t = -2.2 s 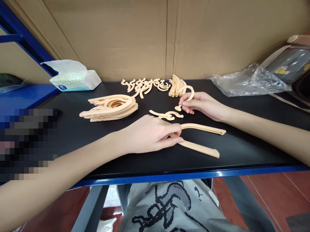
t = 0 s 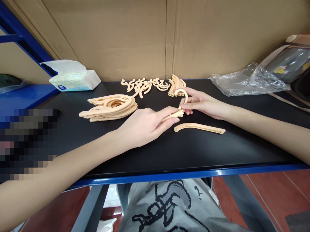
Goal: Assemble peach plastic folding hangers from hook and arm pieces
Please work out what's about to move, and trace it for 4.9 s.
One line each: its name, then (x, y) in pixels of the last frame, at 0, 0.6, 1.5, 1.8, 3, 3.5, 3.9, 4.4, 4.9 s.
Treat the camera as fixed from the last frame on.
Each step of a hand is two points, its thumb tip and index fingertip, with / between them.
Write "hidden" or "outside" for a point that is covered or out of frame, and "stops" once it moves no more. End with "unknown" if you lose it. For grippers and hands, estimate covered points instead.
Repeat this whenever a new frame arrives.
peach plastic hanger arm: (170, 117) (172, 116) (167, 117) (165, 116) (173, 122) stops
left hand: (176, 117)/(178, 112) (174, 118)/(180, 109) (166, 118)/(170, 115) (164, 119)/(156, 123) (175, 126)/(166, 129) stops
right hand: (180, 108)/(172, 94) (180, 108)/(171, 93) (180, 110)/(170, 95) (180, 110)/(170, 96) (182, 110)/(172, 102) stops

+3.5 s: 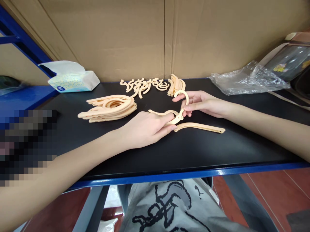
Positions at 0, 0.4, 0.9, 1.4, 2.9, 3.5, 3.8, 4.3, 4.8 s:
right hand: (183, 110)/(172, 101) (183, 109)/(173, 102) (183, 109)/(173, 102) (183, 110)/(173, 103) (183, 111)/(173, 105) (182, 111)/(173, 105) (183, 111)/(173, 105) (181, 114)/(172, 108) (181, 113)/(173, 109)

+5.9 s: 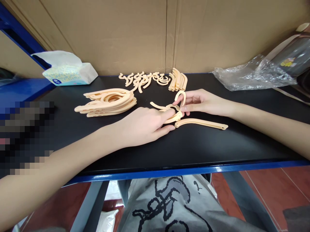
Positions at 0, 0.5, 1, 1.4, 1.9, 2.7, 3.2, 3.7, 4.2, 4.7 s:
peach plastic hanger hook: (185, 95) (184, 96) (182, 96) (179, 100) (182, 95) (184, 92) (185, 91) (185, 91) (185, 91) hidden
peach plastic hanger arm: (171, 120) (171, 120) (171, 120) (172, 121) (171, 123) (173, 119) (173, 125) (172, 128) (172, 131) (173, 131)
left hand: (170, 126)/(167, 123) (171, 127)/(166, 124) (170, 128)/(168, 122) (170, 129)/(169, 121) (174, 128)/(169, 121) (174, 123)/(163, 127) (177, 128)/(168, 128) (177, 131)/(174, 127) (172, 134)/(176, 132) (175, 134)/(178, 130)
right hand: (180, 111)/(174, 108) (179, 111)/(174, 108) (179, 111)/(173, 110) (177, 113)/(174, 115) (178, 107)/(179, 111) (181, 103)/(179, 101) (181, 104)/(180, 100) (182, 104)/(183, 99) (182, 104)/(184, 99) unknown

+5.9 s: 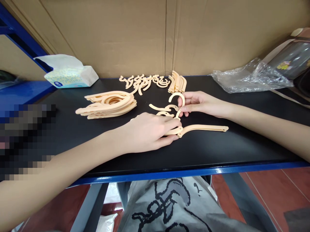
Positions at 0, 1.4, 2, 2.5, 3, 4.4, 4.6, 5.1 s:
peach plastic hanger hook: (183, 97) (181, 100) (181, 100) (180, 99) (180, 100) (180, 100) (180, 100) (168, 107)
right hand: (179, 111)/(182, 108) (178, 116)/(180, 113) (178, 115)/(179, 114) (177, 116)/(178, 114) (177, 115)/(179, 114) (177, 116)/(178, 113) (178, 116)/(178, 113) (177, 117)/(181, 118)

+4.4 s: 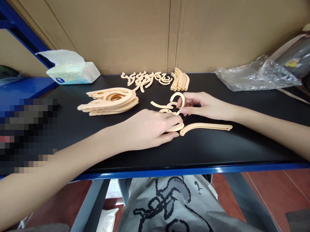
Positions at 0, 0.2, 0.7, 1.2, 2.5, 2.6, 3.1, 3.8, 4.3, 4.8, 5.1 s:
peach plastic hanger hook: (183, 97) (183, 97) (170, 105) stops

